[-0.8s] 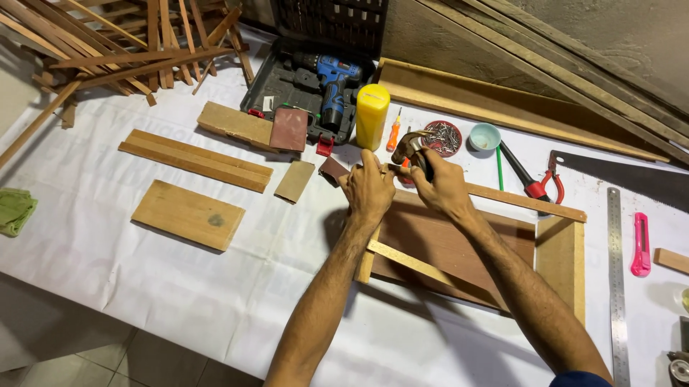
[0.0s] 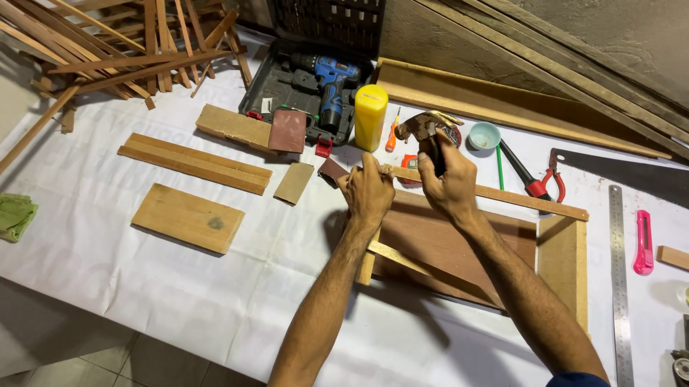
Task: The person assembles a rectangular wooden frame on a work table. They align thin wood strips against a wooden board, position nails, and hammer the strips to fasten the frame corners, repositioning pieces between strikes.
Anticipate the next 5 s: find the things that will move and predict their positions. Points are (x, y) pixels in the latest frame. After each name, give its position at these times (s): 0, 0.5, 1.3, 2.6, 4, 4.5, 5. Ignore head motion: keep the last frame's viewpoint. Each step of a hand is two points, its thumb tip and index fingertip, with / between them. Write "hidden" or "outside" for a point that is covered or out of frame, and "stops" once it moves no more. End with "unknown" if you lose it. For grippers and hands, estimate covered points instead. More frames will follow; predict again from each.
claw hammer: (430, 140) (425, 142) (409, 161) (409, 161) (424, 164) (422, 167) (441, 175)
left hand: (393, 172)/(377, 166) (391, 172)/(377, 166) (391, 171)/(378, 167) (393, 174)/(379, 168) (395, 191)/(384, 160) (399, 179)/(395, 170) (404, 198)/(395, 170)
right hand: (423, 155)/(434, 134) (421, 160)/(425, 142) (413, 175)/(415, 152) (403, 174)/(407, 155) (414, 177)/(425, 173) (413, 184)/(427, 174) (429, 186)/(441, 180)

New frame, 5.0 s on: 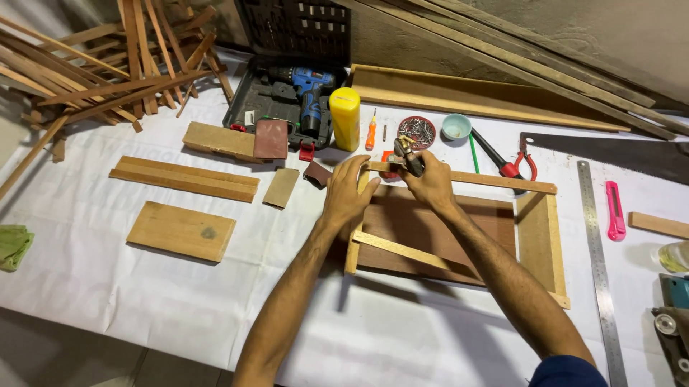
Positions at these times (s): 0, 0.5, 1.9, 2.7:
claw hammer: (410, 158) (548, 212) (464, 238) (449, 226)
rectangular wooden frame: (455, 228) (458, 232) (474, 225) (456, 220)
thin pale wood strip: (456, 268) (456, 268) (469, 259) (463, 259)
left hand: (377, 181)/(367, 156) (369, 209)/(359, 178) (376, 273)/(379, 242) (361, 262)/(363, 247)
right hand: (400, 170)/(412, 163) (535, 225)/(556, 219) (452, 259)/(469, 250) (435, 239)/(450, 235)

